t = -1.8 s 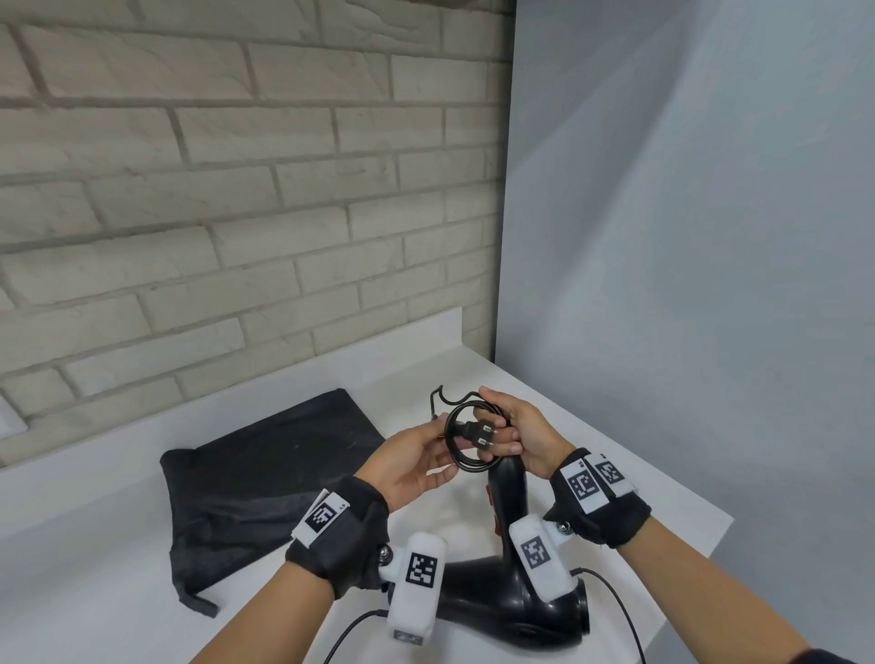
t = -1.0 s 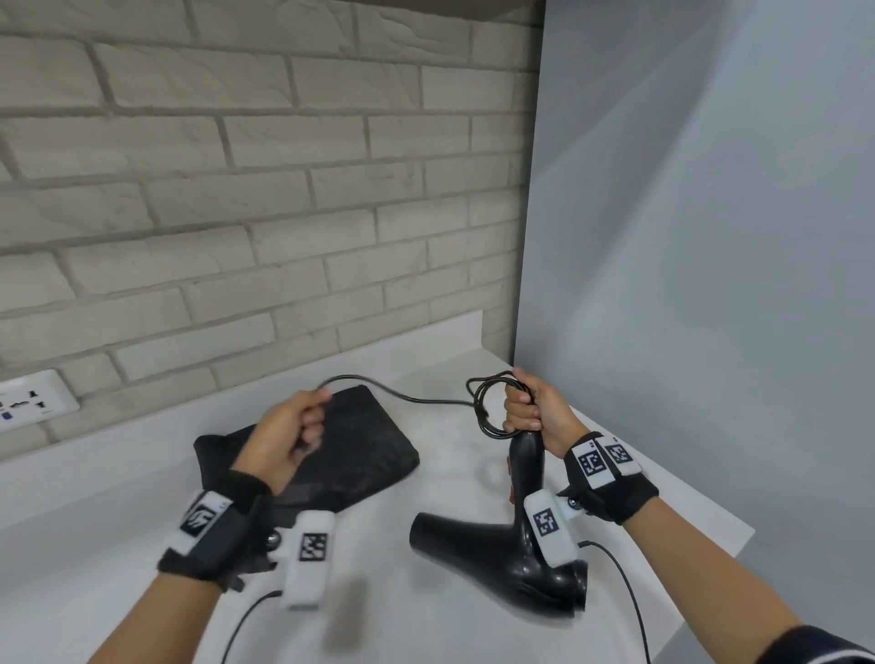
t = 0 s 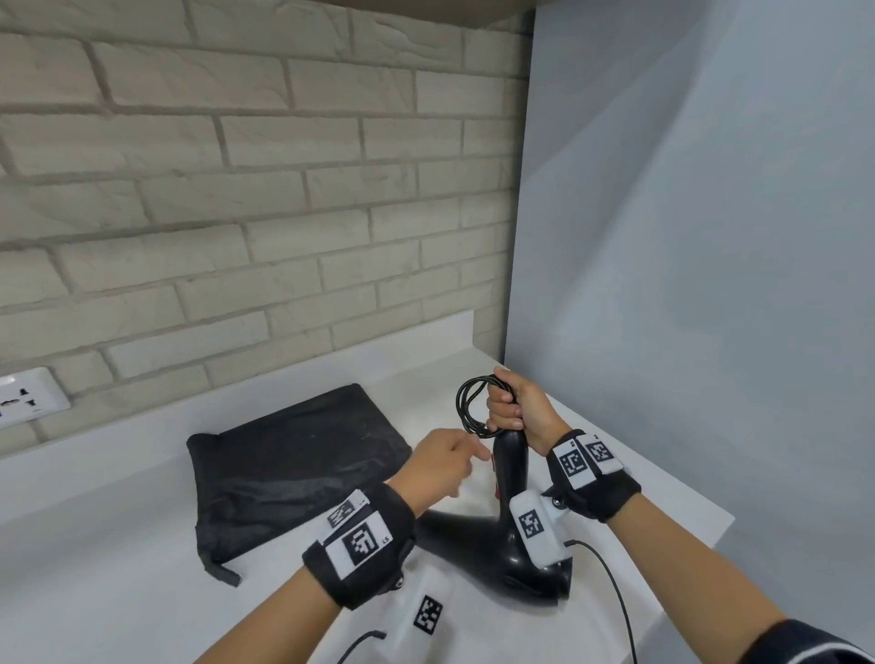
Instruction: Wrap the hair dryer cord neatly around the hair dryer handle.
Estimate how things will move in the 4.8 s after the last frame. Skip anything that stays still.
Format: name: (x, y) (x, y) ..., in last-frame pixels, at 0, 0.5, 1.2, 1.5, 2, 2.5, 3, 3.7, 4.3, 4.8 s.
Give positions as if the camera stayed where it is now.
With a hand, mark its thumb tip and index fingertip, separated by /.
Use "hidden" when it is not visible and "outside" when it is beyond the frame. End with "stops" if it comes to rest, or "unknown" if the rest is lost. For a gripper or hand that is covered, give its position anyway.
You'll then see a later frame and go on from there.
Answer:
black hair dryer: (502, 541) (489, 532) (490, 529) (486, 526) (486, 525) stops
black power cord with plug: (476, 409) (447, 404) (455, 409) (447, 410) (448, 406) (459, 398) (453, 398) stops
left hand: (474, 438)/(491, 455) (340, 358)/(364, 376) (436, 388)/(435, 404) (425, 369)/(430, 381) (420, 407)/(421, 400) (392, 477)/(376, 460) (395, 572)/(396, 535) (353, 401)/(361, 402) (404, 392)/(411, 392) (406, 389)/(414, 388)
right hand: (494, 367)/(510, 398) (458, 366)/(465, 405) (458, 366)/(469, 401) (447, 376)/(460, 409) (454, 368)/(470, 400) (477, 362)/(490, 393) (471, 361)/(486, 392) stops

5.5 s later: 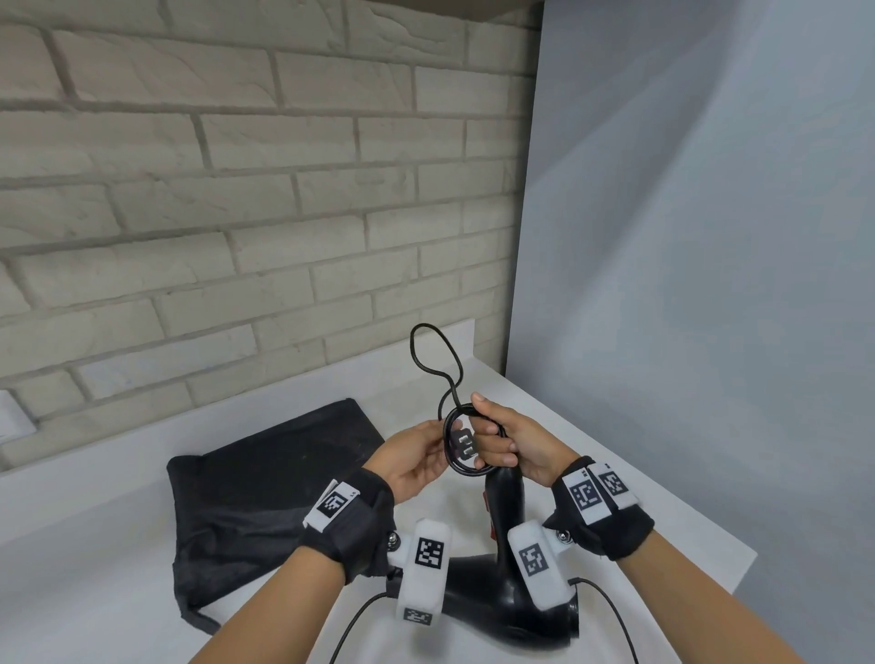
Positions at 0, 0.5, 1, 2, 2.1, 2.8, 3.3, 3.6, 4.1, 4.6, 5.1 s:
black power cord with plug: (458, 422) (458, 416) (473, 419) (486, 428) (487, 427) (477, 434) (481, 436) (481, 438) (480, 438) (480, 441) (472, 444)
left hand: (457, 420)/(469, 428) (472, 460)/(478, 441) (265, 394)/(262, 417) (481, 402)/(478, 369) (477, 402)/(479, 376) (480, 419)/(491, 392) (475, 415)/(477, 398) (473, 415)/(473, 404) (473, 416)/(477, 410) (476, 410)/(490, 419) (468, 392)/(473, 425)
right hand: (471, 391)/(493, 429) (474, 389)/(493, 428) (495, 384)/(513, 420) (495, 385)/(513, 425) (493, 386)/(511, 426) (489, 388)/(508, 428) (492, 389)/(505, 433) (483, 392)/(492, 442) (485, 395)/(512, 433) (481, 395)/(506, 436) (477, 397)/(481, 433)

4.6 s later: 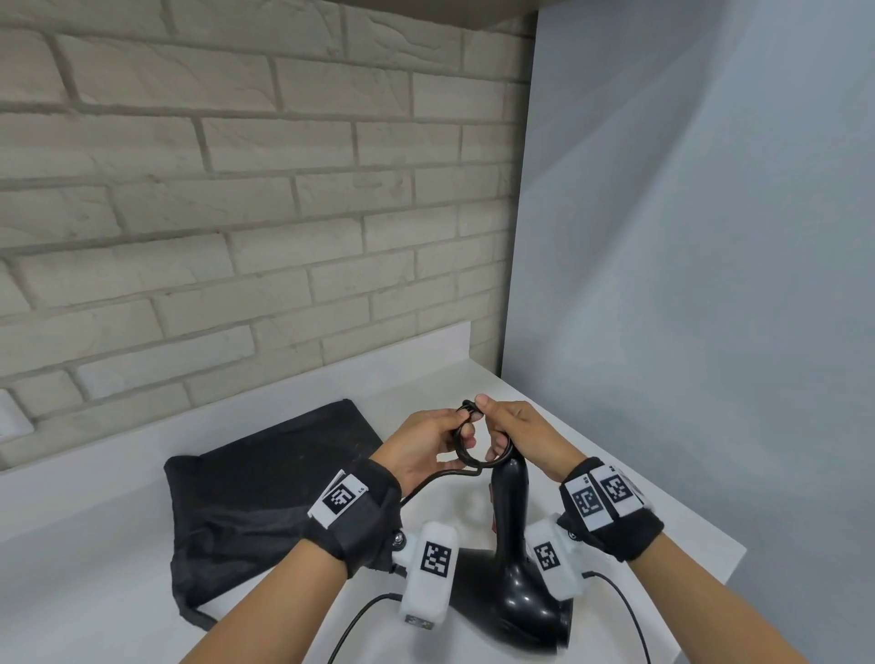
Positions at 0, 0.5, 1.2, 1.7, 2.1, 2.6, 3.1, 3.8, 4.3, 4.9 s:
left hand: (472, 408)/(486, 416) (464, 390)/(469, 422) (465, 391)/(473, 431) (464, 425)/(473, 437) (458, 423)/(465, 438) (459, 427)/(462, 437) (398, 577)/(411, 532) (391, 555)/(391, 554) (371, 553)/(376, 552) (399, 491)/(399, 500)
right hand: (476, 393)/(501, 432) (473, 395)/(476, 430) (461, 390)/(471, 431) (461, 392)/(468, 419) (455, 403)/(466, 421) (463, 392)/(480, 415) (472, 386)/(493, 410) (475, 387)/(492, 410) (476, 384)/(483, 403) (474, 384)/(484, 408)

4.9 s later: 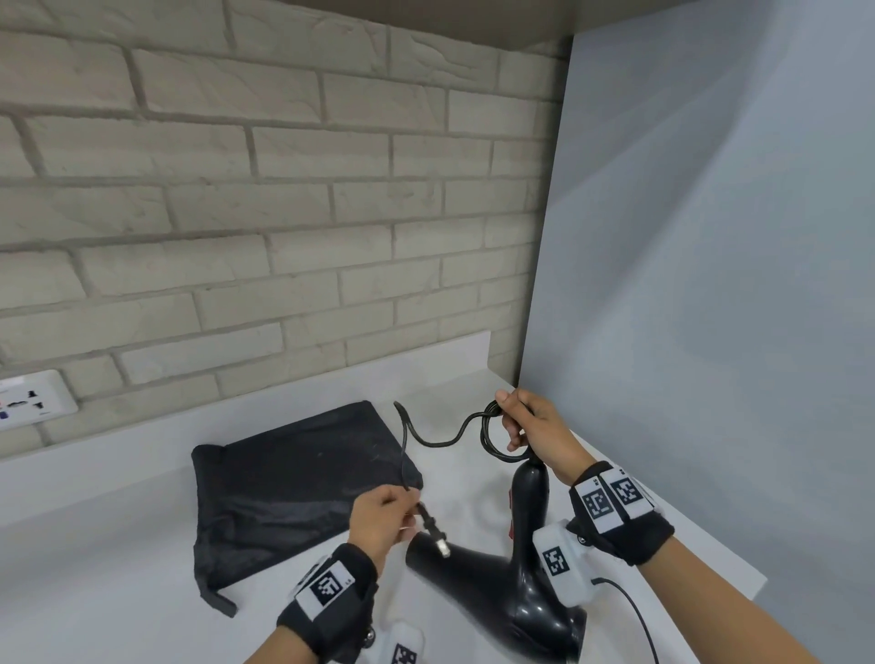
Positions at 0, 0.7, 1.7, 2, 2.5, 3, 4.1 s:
left hand: (417, 492)/(417, 501) (471, 443)/(477, 444) (434, 513)/(441, 551) (353, 583)/(342, 615) (485, 426)/(476, 402) (462, 410)/(471, 409) (490, 423)/(490, 420)
right hand: (497, 391)/(505, 415) (496, 392)/(510, 418) (513, 383)/(526, 412) (498, 387)/(510, 414) (500, 388)/(515, 416) stops

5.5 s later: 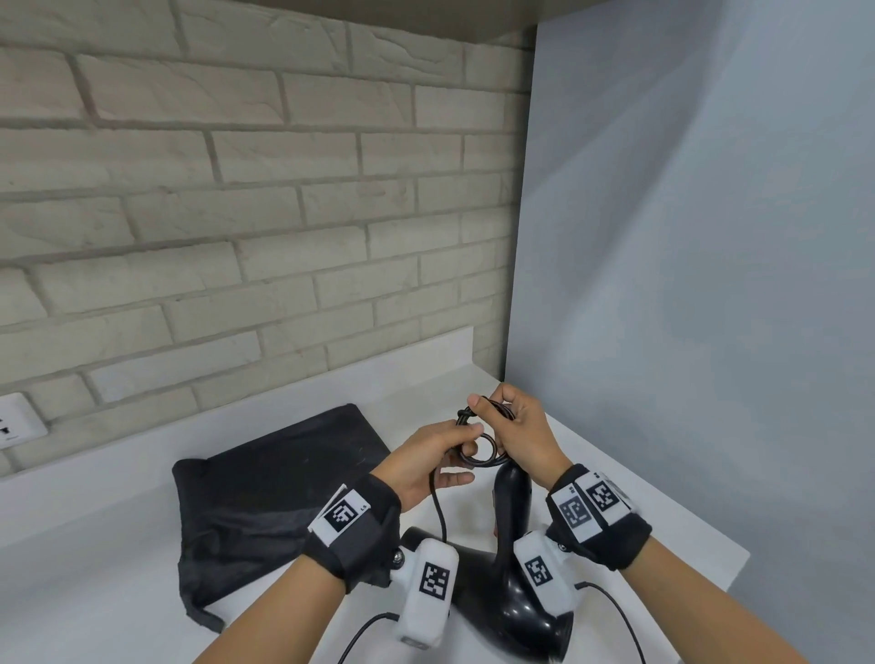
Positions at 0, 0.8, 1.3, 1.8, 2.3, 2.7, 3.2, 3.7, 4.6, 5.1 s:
black power cord with plug: (476, 437) (479, 436) (485, 431) (480, 429) (483, 430) (478, 431) (481, 433) (484, 428) (478, 421) (471, 420)
left hand: (481, 422)/(479, 431) (482, 440)/(492, 439) (447, 439)/(451, 461) (452, 546)/(436, 533) (471, 436)/(468, 434) (451, 434)/(465, 451) (472, 431)/(477, 439) (472, 425)/(480, 426) (464, 405)/(475, 413) (473, 406)/(475, 416)
right hand: (470, 395)/(494, 415) (458, 418)/(450, 411) (476, 397)/(478, 405) (473, 392)/(470, 407) (473, 393)/(472, 406) (468, 395)/(467, 405) (485, 387)/(475, 409) (491, 393)/(500, 444) (493, 388)/(491, 430) (485, 387)/(486, 430)

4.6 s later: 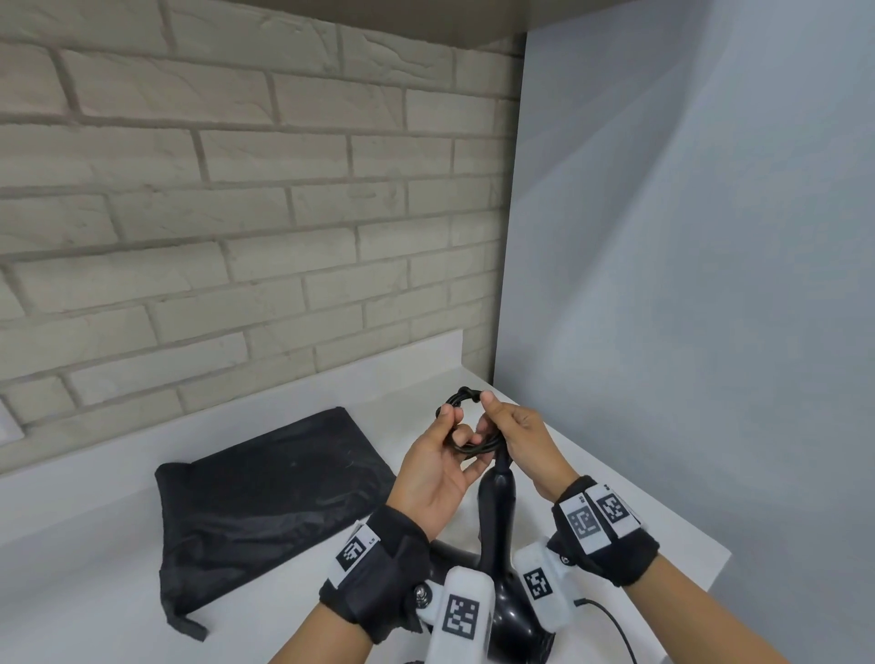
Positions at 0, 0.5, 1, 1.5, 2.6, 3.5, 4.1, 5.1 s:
black hair dryer: (495, 575) (490, 573) (491, 572) (488, 571) (485, 573) (481, 570) stops
left hand: (453, 407)/(463, 415) (462, 408)/(463, 418) (445, 409)/(461, 411) (445, 410)/(462, 412) (495, 517)/(488, 514) (396, 491)/(416, 489) (413, 596)/(441, 610) (464, 451)/(458, 439)
right hand: (481, 390)/(480, 432) (474, 389)/(475, 432) (476, 399)/(472, 413) (478, 392)/(474, 420) (499, 386)/(497, 416) (488, 385)/(491, 423) (494, 388)/(486, 424) (483, 386)/(474, 424)

